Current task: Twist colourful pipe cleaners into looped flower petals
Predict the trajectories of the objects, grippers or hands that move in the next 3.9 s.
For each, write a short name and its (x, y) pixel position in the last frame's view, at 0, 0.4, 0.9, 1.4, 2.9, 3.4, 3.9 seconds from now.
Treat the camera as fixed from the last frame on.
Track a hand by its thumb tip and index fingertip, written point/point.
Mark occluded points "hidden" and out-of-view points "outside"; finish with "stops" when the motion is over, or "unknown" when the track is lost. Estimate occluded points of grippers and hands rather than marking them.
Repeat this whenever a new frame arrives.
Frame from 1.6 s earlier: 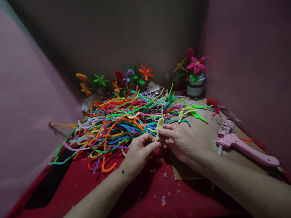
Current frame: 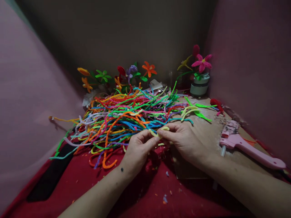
left hand: (162, 137)/(161, 141) (158, 134)/(155, 139) (160, 135)/(158, 137) (161, 139)/(159, 143) (156, 135)/(154, 140) (156, 137)/(155, 141) (157, 135)/(156, 139)
right hand: (159, 132)/(163, 139) (159, 132)/(159, 134) (161, 131)/(161, 134) (164, 134)/(164, 138) (158, 134)/(154, 130) (157, 136)/(157, 136) (157, 133)/(157, 136)

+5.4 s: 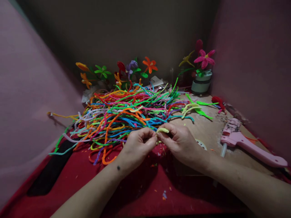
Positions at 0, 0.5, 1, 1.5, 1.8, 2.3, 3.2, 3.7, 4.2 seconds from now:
pale yellow pipe cleaner petal: (161, 131) (161, 128) (159, 137) (162, 128) (165, 125) (176, 97) (189, 103) stops
long pale yellow pipe cleaner: hidden hidden hidden hidden hidden (160, 135) (160, 135) (164, 131) (163, 110)
left hand: (158, 138)/(157, 143) (149, 127)/(153, 128) (155, 140)/(163, 159) (156, 141)/(154, 146) (157, 134)/(158, 140) (170, 105)/(168, 108) (175, 101)/(173, 104) (154, 135)/(153, 139) (148, 124)/(146, 126)
right hand: (159, 134)/(159, 140) (159, 130)/(163, 135) (158, 137)/(159, 142) (161, 132)/(164, 138) (163, 130)/(168, 135) (172, 111)/(169, 119) (177, 109)/(179, 121) (180, 106)/(182, 117) (157, 130)/(152, 127)

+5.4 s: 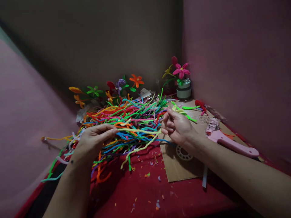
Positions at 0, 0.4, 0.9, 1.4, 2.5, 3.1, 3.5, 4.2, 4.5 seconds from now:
long pale yellow pipe cleaner: (142, 131) (139, 148) (144, 150) (146, 141) (135, 145) (136, 142) (140, 129) (133, 131) (133, 132)
left hand: (118, 132)/(117, 133) (113, 123)/(113, 125) (135, 128)/(136, 128) (146, 133)/(150, 134) (116, 122)/(118, 125) (119, 123)/(120, 127) (106, 121)/(109, 121) (143, 134)/(142, 138) (142, 135)/(143, 137)
right hand: (168, 107)/(167, 118) (151, 129)/(145, 131) (149, 128)/(147, 136) (145, 141)/(147, 148) (142, 153)/(152, 160) (142, 151)/(145, 159) (146, 136)/(151, 147) (147, 139)/(148, 146) (148, 139)/(150, 146)

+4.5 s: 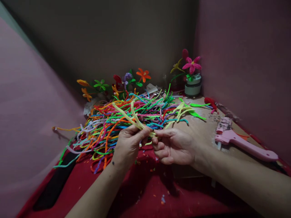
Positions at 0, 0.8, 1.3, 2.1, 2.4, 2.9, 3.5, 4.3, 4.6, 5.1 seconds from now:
long pale yellow pipe cleaner: (141, 126) (139, 125) (143, 127) (141, 127) (145, 128) (148, 132) (153, 131) (151, 133) (150, 136) (150, 147)
left hand: (150, 129)/(150, 132) (149, 129)/(149, 136) (152, 131)/(151, 140) (146, 126)/(145, 128) (150, 129)/(149, 133) (150, 128)/(147, 132) (151, 136)/(156, 134) (148, 140)/(155, 141) (149, 142)/(150, 146) (150, 141)/(148, 146)
right hand: (155, 134)/(158, 141) (152, 134)/(156, 142) (153, 137)/(157, 148) (152, 137)/(154, 144) (153, 140)/(154, 144) (154, 141)/(154, 147) (156, 139)/(157, 142) (157, 143)/(157, 148) (158, 141)/(158, 146) (157, 143)/(154, 148)

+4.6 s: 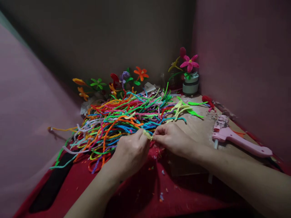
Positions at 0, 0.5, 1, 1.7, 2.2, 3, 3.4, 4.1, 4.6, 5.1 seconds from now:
long pale yellow pipe cleaner: (148, 135) (148, 145) (144, 139) (143, 132) (148, 134) (147, 134) (149, 139) (148, 134) stops
left hand: (146, 141)/(148, 144) (148, 140)/(145, 145) (145, 142)/(152, 141) (146, 133)/(145, 136) (145, 138)/(149, 139) (147, 133)/(146, 138) (149, 136)/(146, 142) (149, 134)/(149, 140) (146, 130)/(145, 136) (144, 128)/(143, 133)
right hand: (156, 139)/(156, 145) (154, 142)/(152, 146) (151, 137)/(152, 143) (150, 136)/(150, 141) (153, 135)/(151, 140) (149, 138)/(148, 141) (149, 139)/(154, 147) (149, 140)/(152, 148) (147, 137)/(150, 145) (148, 140)/(147, 143)

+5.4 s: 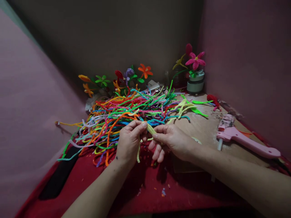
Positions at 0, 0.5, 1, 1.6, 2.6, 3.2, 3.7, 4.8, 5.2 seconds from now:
long pale yellow pipe cleaner: (150, 129) (154, 129) (156, 137) (157, 137) (157, 141) (160, 128) (162, 128) (157, 130) (156, 131)
left hand: (148, 125)/(147, 129) (152, 128)/(154, 134) (154, 131)/(155, 132) (153, 131)/(154, 132) (152, 133)/(151, 137) (155, 134)/(156, 131) (160, 143)/(167, 144) (153, 136)/(155, 135) (153, 137)/(154, 139)
right hand: (150, 134)/(149, 139) (155, 135)/(161, 141) (154, 137)/(157, 144) (152, 139)/(155, 145) (153, 145)/(158, 151) (156, 130)/(157, 131) (159, 131)/(160, 130) (156, 134)/(159, 136) (157, 136)/(160, 138)

